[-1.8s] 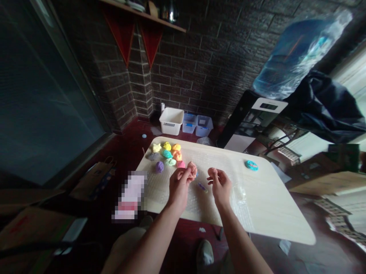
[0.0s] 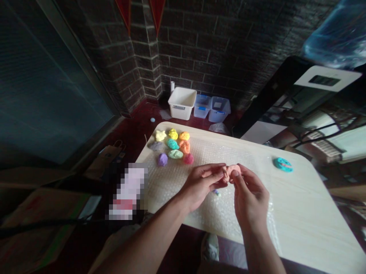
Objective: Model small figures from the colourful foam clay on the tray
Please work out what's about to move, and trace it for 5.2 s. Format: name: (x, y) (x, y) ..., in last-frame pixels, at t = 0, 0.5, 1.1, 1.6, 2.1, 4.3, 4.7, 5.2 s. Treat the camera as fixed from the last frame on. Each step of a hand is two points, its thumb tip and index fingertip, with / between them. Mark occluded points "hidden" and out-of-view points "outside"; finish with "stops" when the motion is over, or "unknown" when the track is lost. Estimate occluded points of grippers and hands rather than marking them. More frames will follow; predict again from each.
peach foam clay lump: (230, 173) (220, 172) (220, 179) (223, 181) (221, 181) hidden hidden hidden
left hand: (226, 171)/(228, 170) (229, 176)/(226, 171) (240, 187)/(235, 183) (231, 191)/(230, 180) (235, 186)/(227, 180) (217, 179)/(238, 178) (183, 155)/(197, 154) (175, 151)/(185, 151)
right hand: (235, 172)/(236, 167) (229, 175)/(223, 169) (219, 175)/(222, 164) (226, 170)/(222, 184) (225, 171)/(224, 169) (217, 177)/(216, 170) (243, 170)/(239, 193) (203, 187)/(199, 184)

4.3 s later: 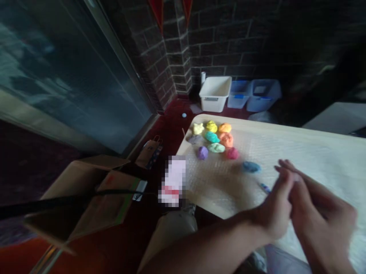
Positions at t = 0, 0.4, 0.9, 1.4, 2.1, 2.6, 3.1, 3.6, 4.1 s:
peach foam clay lump: hidden hidden hidden (253, 189) (260, 193) stops
small purple striped clay figure: (265, 188) (265, 188) hidden hidden (275, 191) (298, 177) (309, 179) (320, 179) (316, 176)
left hand: (288, 180)/(321, 182) (233, 148)/(249, 148) (225, 144)/(235, 144) (232, 147)/(238, 145) (246, 151)/(253, 160) (271, 161)/(268, 162) (307, 183)/(306, 180) (273, 159)/(274, 160) (256, 160)/(262, 160)
right hand: (287, 178)/(282, 169) (340, 171)/(330, 205) (263, 188)/(256, 183) (245, 192)/(245, 180) (276, 200)/(278, 200) (295, 183)/(284, 187) (312, 186)/(298, 187) (317, 183)/(305, 183) (314, 179)/(298, 176)

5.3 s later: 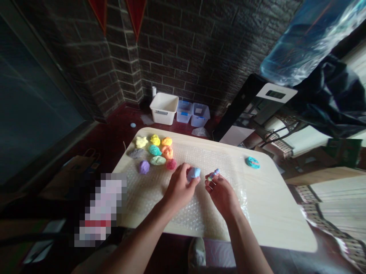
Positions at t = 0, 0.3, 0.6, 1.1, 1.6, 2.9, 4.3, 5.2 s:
light blue foam clay lump: (194, 174) (187, 171) (186, 176) (183, 174) (181, 171) (178, 175) (185, 175) (192, 177)
small purple striped clay figure: (213, 175) (212, 174) (211, 174) (211, 174) (204, 175) (200, 183) stops
left hand: (196, 178)/(195, 173) (195, 179)/(193, 165) (194, 162)/(190, 179) (196, 163)/(188, 184) (183, 161)/(185, 166) (180, 159)/(182, 169) (187, 162)/(191, 169) (205, 170)/(200, 178)
right hand: (214, 175)/(212, 177) (213, 174)/(212, 178) (212, 174)/(211, 177) (213, 174)/(211, 178) (202, 178)/(205, 180) (226, 172)/(220, 174) (221, 172)/(216, 175) (219, 172)/(213, 174)

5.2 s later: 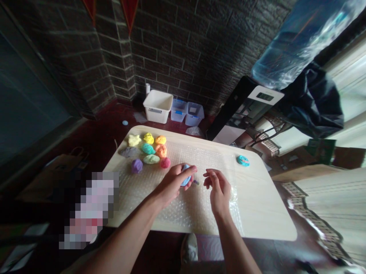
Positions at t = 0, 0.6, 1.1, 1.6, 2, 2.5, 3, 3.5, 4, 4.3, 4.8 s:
light blue foam clay lump: (186, 175) (172, 164) (181, 167) (189, 177) (199, 183) (197, 187) (201, 186) (199, 177) (214, 177) (216, 185) (209, 186)
left hand: (198, 168)/(193, 176) (187, 157)/(175, 175) (199, 167)/(186, 176) (203, 177)/(192, 191) (201, 190)/(201, 174) (198, 191)/(197, 194) (205, 191)/(201, 193) (200, 184)/(201, 180) (196, 180)/(194, 172) (195, 175)/(193, 176) (197, 177)/(195, 177)
right hand: (212, 170)/(206, 172) (210, 170)/(204, 172) (211, 170)/(203, 172) (208, 172)/(200, 173) (201, 178)/(202, 177) (202, 175)/(199, 188) (211, 172)/(205, 183) (209, 173)/(207, 168) (209, 171)/(209, 170) (215, 170)/(214, 190) (211, 167)/(209, 185)

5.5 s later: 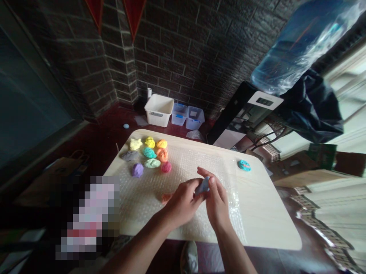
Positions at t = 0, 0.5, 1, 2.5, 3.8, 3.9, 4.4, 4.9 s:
light blue foam clay lump: (203, 186) (198, 186) (197, 187) (194, 191) (196, 180) (197, 180) (201, 183) (198, 180)
left hand: (206, 193)/(209, 188) (204, 191)/(197, 189) (195, 191)/(198, 185) (204, 195)/(205, 194) (197, 177)/(199, 189) (199, 178)/(202, 189) (202, 182)/(212, 183) (204, 180)/(205, 178)
right hand: (210, 178)/(201, 173) (197, 186)/(195, 178) (195, 189)/(197, 180) (197, 190)/(194, 188) (212, 177)/(197, 176) (212, 177)/(197, 177) (211, 178)/(197, 178) (208, 180)/(201, 176)

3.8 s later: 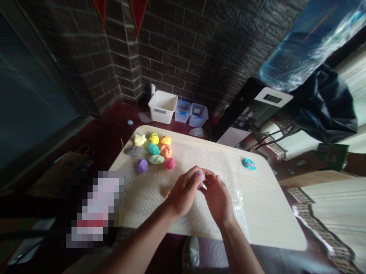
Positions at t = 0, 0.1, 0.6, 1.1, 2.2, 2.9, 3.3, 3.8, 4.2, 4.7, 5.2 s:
light blue foam clay lump: (201, 177) (202, 177) (205, 180) (203, 177) (200, 179) (201, 174) (206, 179) (202, 182) (205, 180) (198, 179) (194, 179)
left hand: (202, 173)/(204, 185) (204, 175)/(207, 186) (207, 178)/(217, 180) (209, 177)/(210, 175) (207, 181)/(208, 173) (207, 173)/(203, 166) (210, 176)/(215, 176) (207, 176)/(209, 184) (212, 181)/(214, 182) (208, 184)/(205, 184) (200, 183)/(199, 176)
right hand: (217, 174)/(202, 173) (217, 174)/(201, 174) (216, 175)/(201, 174) (213, 177)/(205, 173) (210, 178)/(207, 173) (205, 183)/(205, 178) (211, 181)/(209, 169) (207, 182)/(203, 177) (214, 184)/(206, 174) (216, 187)/(201, 175) (205, 189)/(197, 172)

